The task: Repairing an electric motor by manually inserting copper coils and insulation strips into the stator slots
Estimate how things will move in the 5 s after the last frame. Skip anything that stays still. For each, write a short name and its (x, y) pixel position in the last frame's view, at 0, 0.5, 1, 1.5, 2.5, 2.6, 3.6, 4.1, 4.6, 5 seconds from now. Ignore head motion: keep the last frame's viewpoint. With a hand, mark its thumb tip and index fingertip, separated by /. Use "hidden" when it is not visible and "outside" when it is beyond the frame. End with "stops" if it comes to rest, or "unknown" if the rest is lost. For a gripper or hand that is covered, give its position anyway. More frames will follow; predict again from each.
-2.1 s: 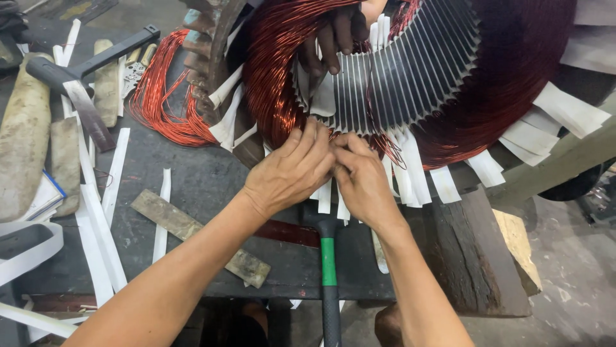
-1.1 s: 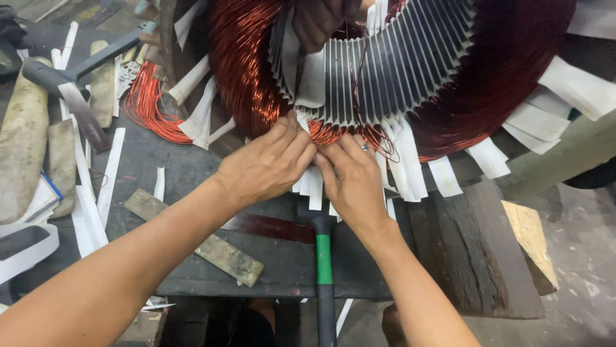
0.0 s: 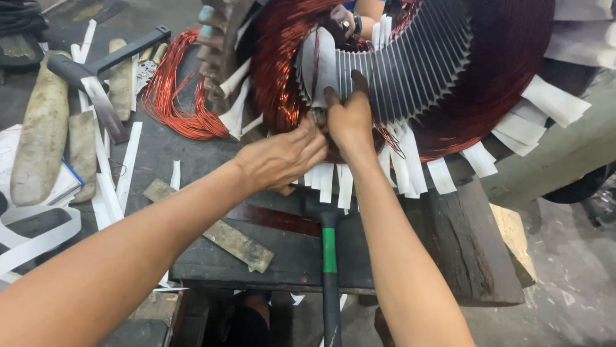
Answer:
copper wire coil: (321, 127) (320, 129) (318, 123) (316, 120) stops
white insulation guide sheet: (324, 67) (323, 67) (327, 58) (329, 57) (329, 57) (329, 58) (330, 60) (322, 84) (322, 84) (324, 88)
left hand: (290, 190)/(318, 139) (313, 155)/(324, 138) (313, 155)/(322, 139) (313, 152)/(321, 138) (311, 154)/(322, 138) (310, 154)/(322, 138) (313, 157)/(321, 139) (311, 157)/(322, 139) (305, 157)/(322, 141) (301, 158)/(322, 139)
right hand: (328, 91)/(351, 74) (316, 80)/(324, 65) (321, 81)/(318, 73) (322, 85)/(318, 76) (322, 86)/(318, 77) (322, 86)/(318, 77) (327, 84)/(322, 78) (332, 86)/(333, 72) (337, 84)/(337, 72) (349, 85)/(346, 74)

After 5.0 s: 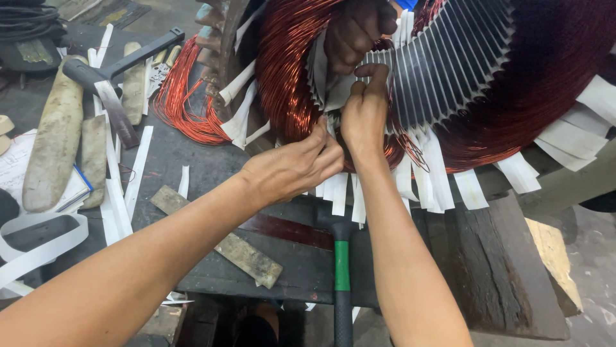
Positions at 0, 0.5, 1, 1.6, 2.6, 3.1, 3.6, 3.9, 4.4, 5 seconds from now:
white insulation guide sheet: (339, 90) (338, 91) (340, 83) (338, 91) (340, 69) (339, 85) (338, 90) (338, 86) (341, 71) (340, 69)

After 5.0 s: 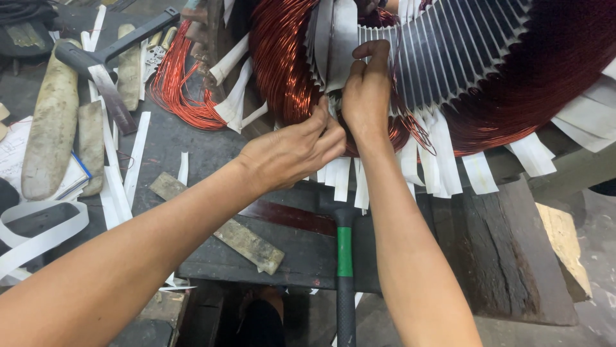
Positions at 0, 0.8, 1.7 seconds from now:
white insulation guide sheet: (341, 46) (341, 48) (336, 80)
right hand: (365, 64)/(359, 55) (365, 65)/(359, 55) (363, 61)/(370, 44)

